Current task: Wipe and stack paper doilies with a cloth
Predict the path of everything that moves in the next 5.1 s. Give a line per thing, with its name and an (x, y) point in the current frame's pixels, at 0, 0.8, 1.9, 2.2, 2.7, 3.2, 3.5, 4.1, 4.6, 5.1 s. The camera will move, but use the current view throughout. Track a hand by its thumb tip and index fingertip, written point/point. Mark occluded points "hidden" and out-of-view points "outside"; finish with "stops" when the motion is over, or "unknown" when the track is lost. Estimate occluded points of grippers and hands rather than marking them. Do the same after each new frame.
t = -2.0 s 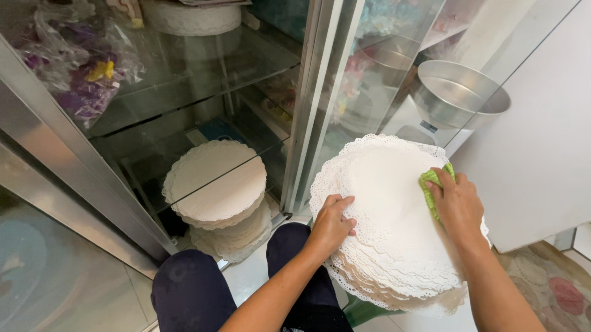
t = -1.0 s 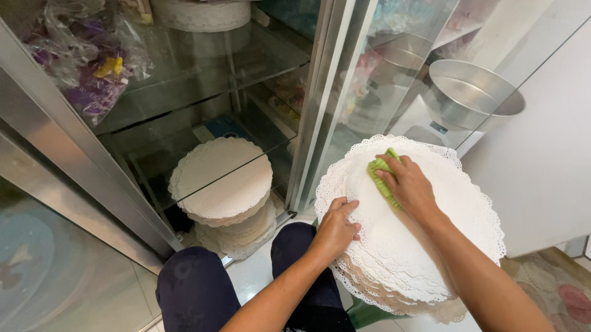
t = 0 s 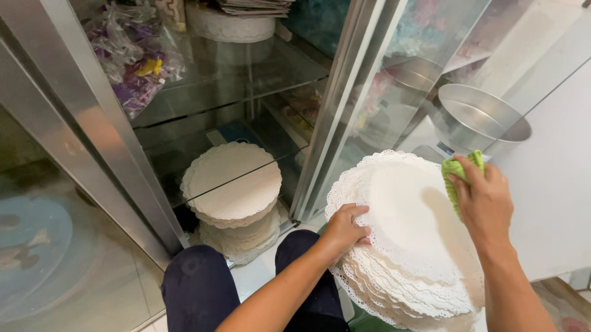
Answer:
green cloth: (460, 177) (288, 267) (281, 205) (278, 205) (276, 210) (344, 258) (444, 224) (433, 230) (429, 230) (428, 233)
white paper doily: (411, 218) (343, 201) (230, 176) (230, 177) (234, 179) stops
left hand: (371, 230)/(367, 209) (289, 223)/(290, 205) (214, 205)/(201, 194) (217, 205)/(203, 196) (219, 213)/(207, 197) (221, 211)/(209, 192) (282, 213)/(284, 196) (353, 226)/(352, 209) (357, 222)/(357, 212) (363, 223)/(355, 215)
right hand: (455, 178)/(458, 158) (287, 247)/(279, 244) (286, 193)/(284, 193) (283, 193)/(281, 193) (278, 198)/(276, 196) (344, 259)/(336, 238) (444, 220)/(447, 200) (434, 224)/(436, 208) (430, 222)/(433, 209) (427, 226)/(431, 212)

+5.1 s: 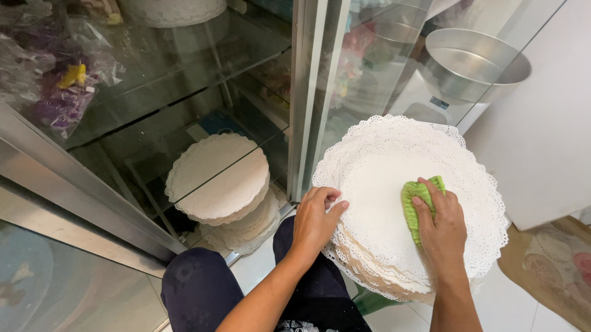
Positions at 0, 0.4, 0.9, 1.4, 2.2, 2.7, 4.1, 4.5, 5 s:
green cloth: (419, 205) (418, 205) (440, 194) (388, 201) (400, 158) (364, 170) (371, 201) (400, 174) (438, 144)
white paper doily: (393, 205) (396, 205) (407, 190) (405, 198) (399, 194) stops
left hand: (348, 205)/(339, 198) (345, 205)/(339, 203) (352, 193)/(352, 191) (350, 210)/(357, 183) (351, 208)/(355, 188) (353, 212)/(353, 193) (358, 219)/(355, 208) (357, 219)/(358, 203) (357, 219)/(355, 196)
right hand: (417, 197)/(421, 181) (417, 196)/(422, 181) (439, 190)/(441, 166) (375, 207)/(378, 182) (393, 160)/(391, 142) (356, 170)/(353, 152) (365, 205)/(361, 183) (395, 171)/(393, 156) (432, 155)/(432, 138)

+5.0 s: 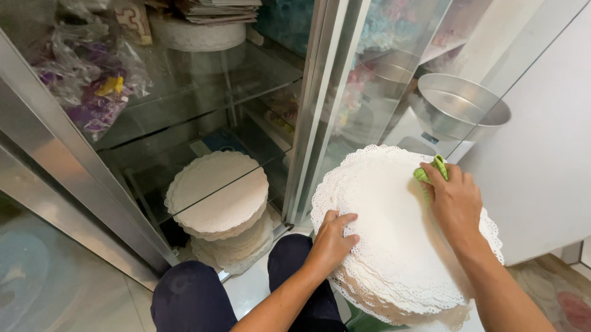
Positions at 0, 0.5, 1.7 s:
green cloth: (430, 173) (375, 236) (387, 187)
right hand: (425, 183)/(425, 168) (372, 247)/(366, 224) (382, 185)/(379, 169)

